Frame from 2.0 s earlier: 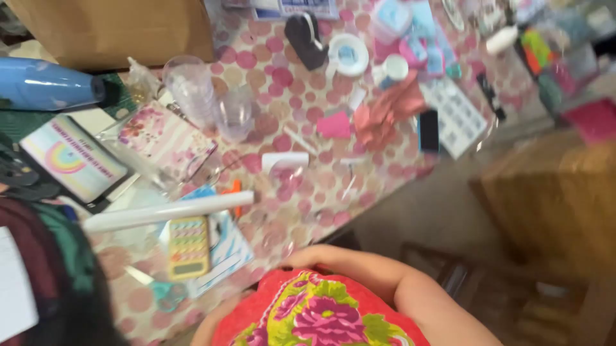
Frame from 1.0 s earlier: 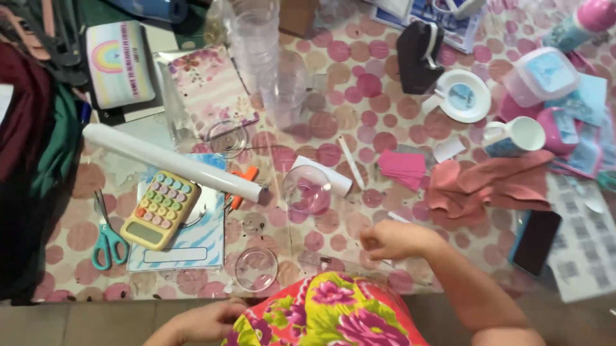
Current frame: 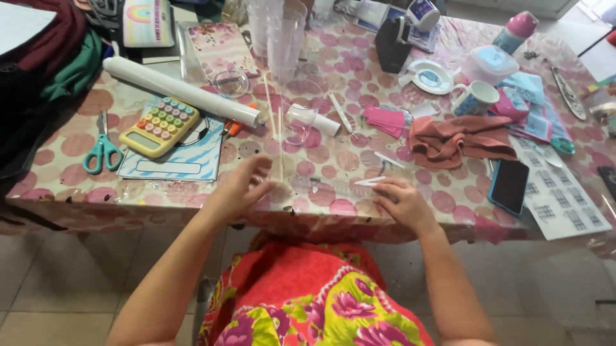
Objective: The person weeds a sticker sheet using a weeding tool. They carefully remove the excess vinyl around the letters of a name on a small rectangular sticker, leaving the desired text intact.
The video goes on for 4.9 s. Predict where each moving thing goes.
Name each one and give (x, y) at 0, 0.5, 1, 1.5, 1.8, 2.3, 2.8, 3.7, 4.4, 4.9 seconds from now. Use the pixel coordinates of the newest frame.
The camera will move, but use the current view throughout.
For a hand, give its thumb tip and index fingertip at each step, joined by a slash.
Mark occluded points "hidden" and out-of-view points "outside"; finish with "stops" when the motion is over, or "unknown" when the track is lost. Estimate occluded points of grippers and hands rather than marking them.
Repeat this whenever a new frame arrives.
clear plastic tumbler with pink lettering: (300, 119) (300, 119) (262, 103) (264, 96) (287, 106) (322, 123) (316, 121) (315, 115) (261, 90) (279, 88)
clear round tumbler lid: (231, 84) (231, 84) (231, 84) (283, 64) (325, 49) (331, 112) (320, 113) (321, 111) (257, 57) (282, 65)
clear drinking straw: (269, 104) (269, 104) (269, 104) (269, 104) (269, 104) (269, 104) (269, 104) (269, 104) (312, 82) outside
left hand: (278, 189)/(272, 165) (316, 140)/(285, 87) (233, 92)/(250, 88) (236, 79)/(231, 73) (292, 108)/(268, 73) (331, 151)/(317, 102) (329, 149)/(314, 104) (322, 146)/(308, 90) (237, 79)/(250, 66) (274, 93)/(278, 68)
right hand: (374, 199)/(373, 187) (374, 188)/(377, 170) (286, 98)/(279, 87) (259, 80)/(256, 62) (339, 31)/(333, 30) (320, 113)/(324, 87) (310, 130)/(310, 91) (340, 86)/(329, 74) (301, 85)/(291, 82) outside

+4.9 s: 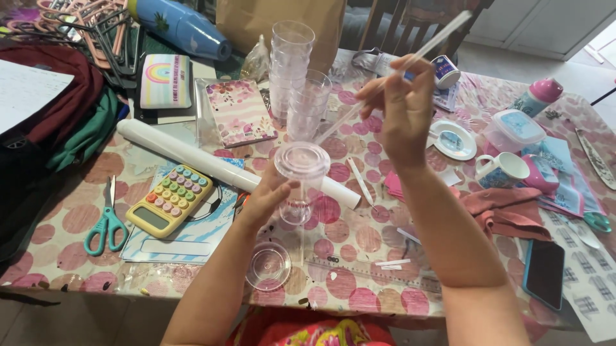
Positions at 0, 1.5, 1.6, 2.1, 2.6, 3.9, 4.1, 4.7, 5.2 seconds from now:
clear plastic tumbler with pink lettering: (299, 188) (334, 166) (359, 137) (379, 93) (376, 96) (383, 104) stops
clear round tumbler lid: (302, 160) (335, 141) (364, 112) (384, 76) (383, 82) stops
clear drinking straw: (390, 79) (344, 123) (374, 87) (389, 62) (387, 70) (402, 74) (402, 74) hidden hidden
clear round tumbler lid: (268, 266) (268, 266) (268, 266) hidden hidden (273, 267) (266, 266) (267, 265) (274, 240)
left hand: (292, 190)/(296, 149) (300, 193)/(288, 151) (306, 194)/(293, 154) (321, 199)/(317, 170) (323, 204)/(320, 174) (301, 271)/(306, 250) (283, 297)/(285, 253) (284, 292)/(274, 242) (290, 263)/(285, 213)
right hand: (393, 75)/(390, 72) (323, 193)/(333, 161) (340, 157)/(355, 138) (368, 109)/(379, 85) (366, 122)/(379, 99) (412, 325)/(402, 281) (410, 341)/(403, 297) outside/(408, 310) (419, 316)/(415, 287)

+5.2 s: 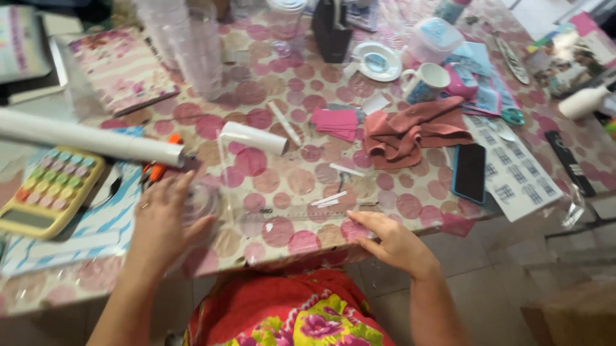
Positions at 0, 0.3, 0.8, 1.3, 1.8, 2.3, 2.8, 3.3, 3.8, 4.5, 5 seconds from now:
clear round tumbler lid: (197, 204) (180, 193) stops
small silver rectangular vinyl sticker: hidden hidden (341, 106) (345, 104) (362, 91) (317, 159) (305, 186) (302, 189) (302, 190) (289, 201) (271, 197)
left hand: (216, 224)/(196, 172) (210, 206)/(189, 170) (269, 241)/(277, 211) (284, 242)/(290, 223) (280, 237)/(282, 203) (300, 188)/(292, 157) (296, 182)/(301, 177) (291, 187)/(293, 185) (291, 188)/(291, 186) (285, 191)/(288, 185) (267, 186)/(275, 167)
right hand: (355, 240)/(348, 214) (375, 154)/(370, 133) (362, 117)/(351, 100) (359, 102)/(354, 98) (377, 86)/(373, 85) (344, 166)/(340, 156) (325, 201)/(327, 189) (327, 197)/(326, 187) (331, 212)/(332, 196) (307, 144)/(311, 131) (297, 140)/(297, 129)

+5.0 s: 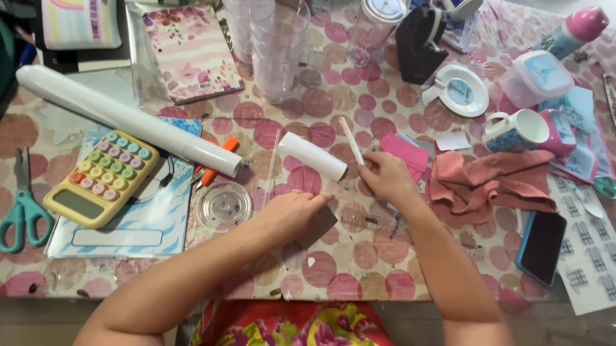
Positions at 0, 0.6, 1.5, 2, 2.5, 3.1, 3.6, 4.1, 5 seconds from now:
white hooked weeding tool: (352, 142) (392, 189) (400, 227) (407, 221) (400, 213) (355, 201) (347, 202) stops
left hand: (316, 214)/(329, 197) (302, 237)/(313, 222) unknown
right hand: (357, 169)/(359, 155) (348, 205)/(353, 197) (352, 217)/(355, 213) (354, 212)/(359, 208) (348, 206)/(353, 203) (320, 220)/(322, 211) (313, 219)/(318, 215) stops

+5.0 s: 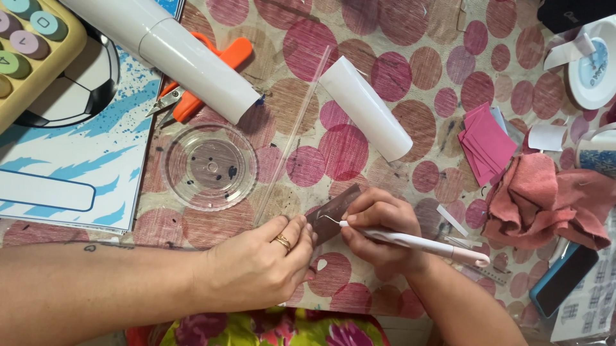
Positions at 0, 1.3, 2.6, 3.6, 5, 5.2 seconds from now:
white hooked weeding tool: (416, 243) (445, 235) (443, 236) (442, 237) (430, 240) (429, 240)
left hand: (314, 271)/(315, 237) (305, 261)/(316, 239) (314, 269)/(316, 238) (306, 261)/(316, 238) stops
right hand: (341, 229)/(351, 227) (372, 220)/(382, 218) (368, 216)/(380, 215) (366, 216)/(377, 216) (357, 225)/(368, 222) (355, 224)/(367, 221)

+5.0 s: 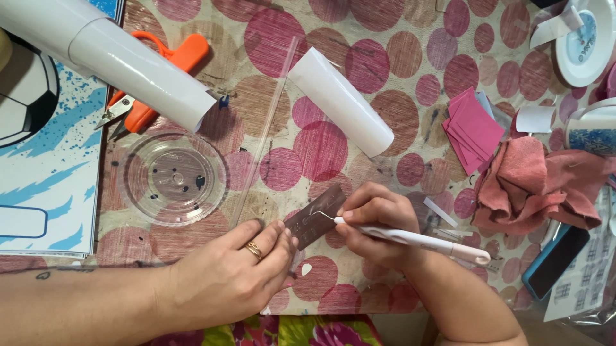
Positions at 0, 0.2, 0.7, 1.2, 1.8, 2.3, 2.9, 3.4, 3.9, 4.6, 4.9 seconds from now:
white hooked weeding tool: (414, 239) (413, 239) (412, 239) (413, 239) (415, 240) (458, 204) (438, 221) stops
right hand: (338, 228)/(349, 223) (336, 226)/(349, 222) (336, 227)/(347, 221) (338, 225)/(349, 221) (338, 227)/(349, 223) (382, 190)/(394, 191) (361, 208)/(373, 205) (359, 207)/(370, 206) (363, 203)/(375, 201) stops

